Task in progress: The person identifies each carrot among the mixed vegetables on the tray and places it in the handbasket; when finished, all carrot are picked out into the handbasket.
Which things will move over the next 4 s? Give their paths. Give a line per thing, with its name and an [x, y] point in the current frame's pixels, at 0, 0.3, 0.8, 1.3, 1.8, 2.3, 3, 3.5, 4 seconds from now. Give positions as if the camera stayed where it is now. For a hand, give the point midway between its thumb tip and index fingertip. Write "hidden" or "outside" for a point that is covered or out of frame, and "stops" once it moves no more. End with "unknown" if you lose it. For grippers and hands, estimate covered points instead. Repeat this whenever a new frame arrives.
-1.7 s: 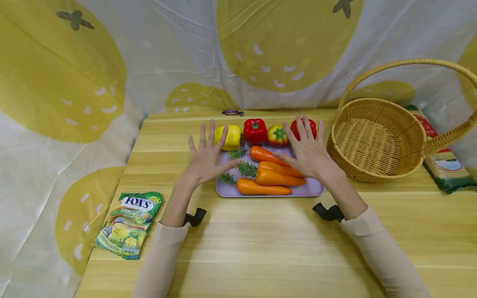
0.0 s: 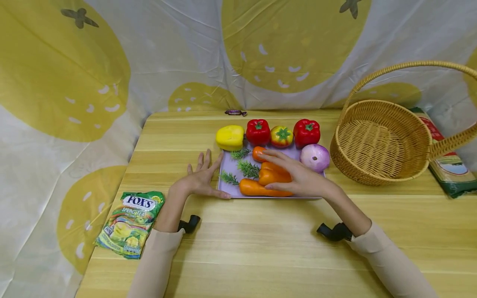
orange carrot with green top: [280, 170] [280, 170] [281, 170] [281, 170] [281, 171] [284, 174] [319, 146] [378, 125] [389, 126]
right hand: [256, 171] [259, 174] [260, 178] [260, 178] [260, 178] [265, 171] [305, 141] [358, 115] [363, 115]

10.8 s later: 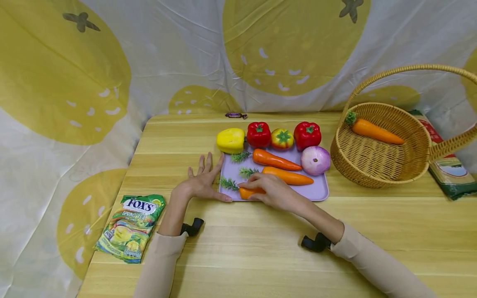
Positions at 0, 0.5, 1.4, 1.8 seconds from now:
orange carrot with green top: [264, 193] [266, 191] [328, 146] [367, 131]
right hand: [238, 193] [242, 189] [310, 141] [347, 122]

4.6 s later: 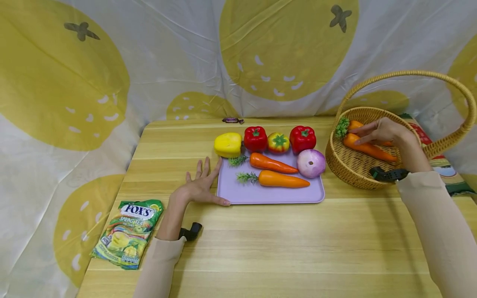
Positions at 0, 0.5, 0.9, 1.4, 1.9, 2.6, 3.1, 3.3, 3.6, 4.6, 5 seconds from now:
right hand: [348, 138] [349, 138] [355, 129] [348, 128] [289, 155] [262, 174] [261, 176] [261, 176] [260, 177] stops

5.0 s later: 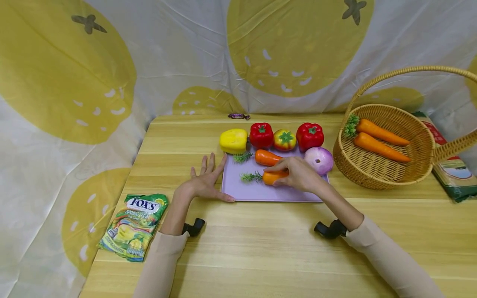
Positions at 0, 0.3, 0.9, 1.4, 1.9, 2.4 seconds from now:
orange carrot with green top: [286, 180] [286, 179] [293, 172] [317, 156] [363, 135] [391, 132]
right hand: [264, 178] [264, 178] [273, 169] [298, 149] [346, 124] [372, 118]

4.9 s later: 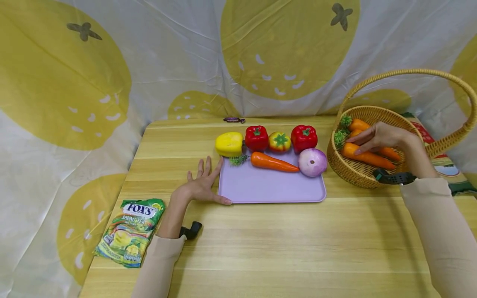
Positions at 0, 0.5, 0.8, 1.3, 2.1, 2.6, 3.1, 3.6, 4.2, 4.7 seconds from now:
right hand: [348, 148] [348, 146] [348, 138] [344, 131] [283, 147] [267, 158] [263, 160] stops

